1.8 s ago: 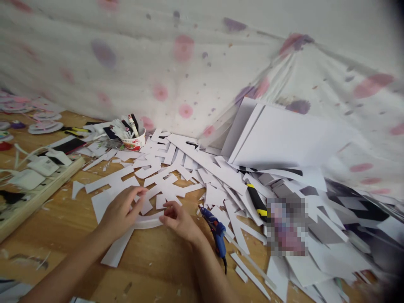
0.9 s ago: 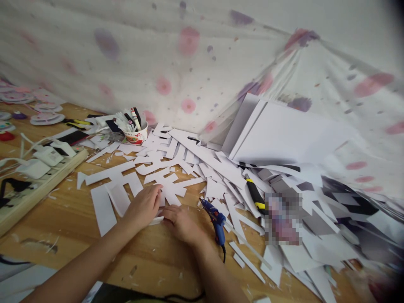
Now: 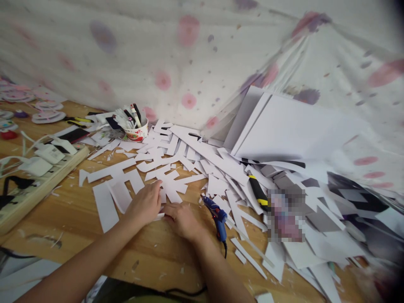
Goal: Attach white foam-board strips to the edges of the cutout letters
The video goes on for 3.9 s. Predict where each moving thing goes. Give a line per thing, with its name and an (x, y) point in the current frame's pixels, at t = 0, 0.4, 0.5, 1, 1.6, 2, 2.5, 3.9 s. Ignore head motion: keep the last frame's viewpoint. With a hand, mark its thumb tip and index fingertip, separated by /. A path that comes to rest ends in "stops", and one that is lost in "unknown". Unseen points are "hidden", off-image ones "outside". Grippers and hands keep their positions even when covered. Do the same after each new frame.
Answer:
white foam-board cutout letter: (121, 203) (112, 247) (112, 247) (112, 247) (112, 247) (112, 247) (101, 254) (131, 230)
curved white foam-board strip: (159, 216) (159, 216) (154, 218) (156, 217) (148, 218) (148, 218) (151, 217) (163, 200)
left hand: (157, 193)/(162, 183) (156, 193)/(160, 182) (158, 186)/(161, 177) (156, 210)/(157, 201) (132, 220)/(139, 218) (132, 220)/(141, 217) (148, 222)/(152, 213) (155, 201)/(151, 204)
right hand: (167, 216)/(155, 217) (166, 217)/(158, 218) (166, 217)/(160, 219) (164, 218)/(157, 216) (162, 216)/(158, 217) (161, 216)/(158, 219) (162, 217)/(157, 218) (209, 220)/(208, 213)

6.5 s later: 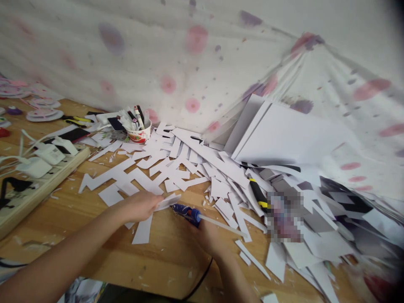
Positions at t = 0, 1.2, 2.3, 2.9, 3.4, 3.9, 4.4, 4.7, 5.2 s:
blue hot glue gun: (191, 215) (197, 213) (219, 208) (215, 205) stops
white foam-board cutout letter: (145, 225) (145, 224) (146, 224) (148, 223) (148, 226) (145, 231) (144, 234) stops
left hand: (158, 205)/(159, 208) (155, 204)/(159, 207) (156, 203)/(157, 208) (157, 202)/(159, 207) (158, 203)/(161, 206) (157, 213)/(163, 206) (155, 211)/(164, 201) stops
right hand: (188, 220)/(187, 214) (192, 218)/(192, 213) (212, 212)/(212, 206) (216, 217)/(224, 218) (181, 193)/(178, 193) (179, 195)/(177, 198) stops

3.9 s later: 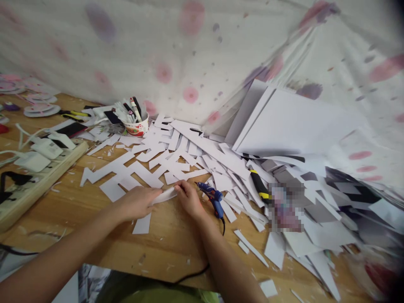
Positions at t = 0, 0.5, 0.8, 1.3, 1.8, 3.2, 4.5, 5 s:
left hand: (154, 205)/(162, 198) (153, 203)/(162, 194) (152, 202)/(163, 192) (152, 203)/(163, 193) (157, 198)/(159, 199) (155, 197)/(161, 197) (173, 175)/(172, 166) (172, 175)/(171, 167)

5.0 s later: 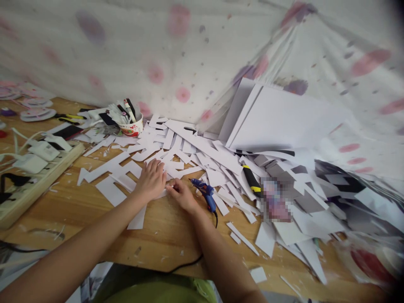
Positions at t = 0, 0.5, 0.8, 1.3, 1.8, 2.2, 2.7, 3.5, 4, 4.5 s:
left hand: (165, 172)/(165, 165) (164, 172)/(164, 163) (166, 167)/(164, 157) (164, 167)/(161, 154) (163, 169)/(160, 156) (163, 171)/(160, 158) (164, 170)/(162, 158) (165, 169)/(162, 156) (164, 170)/(162, 157) (160, 163)/(160, 153)

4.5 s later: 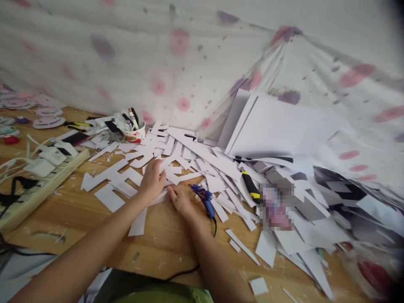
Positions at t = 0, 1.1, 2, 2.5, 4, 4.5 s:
black and yellow utility knife: (251, 186) (251, 186) (251, 186) (251, 186) (250, 184) (258, 177)
white foam-board cutout letter: (140, 219) (139, 211) (140, 219) (141, 225) (131, 197) (130, 197)
curved white foam-board strip: (160, 199) (148, 201) (164, 195) stops
left hand: (161, 169)/(161, 159) (143, 175)/(147, 166) (162, 180)/(164, 168) (163, 194)/(164, 192) stops

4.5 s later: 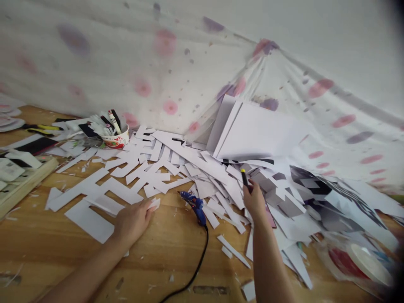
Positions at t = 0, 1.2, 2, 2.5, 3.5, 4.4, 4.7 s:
black and yellow utility knife: (246, 180) (166, 215) (164, 213) (163, 211) (162, 215) stops
right hand: (245, 186)/(247, 180) (170, 227)/(166, 206) (172, 232)/(165, 206) (172, 232)/(165, 206) (172, 232)/(165, 210) (173, 236)/(166, 213) (173, 237)/(166, 213)

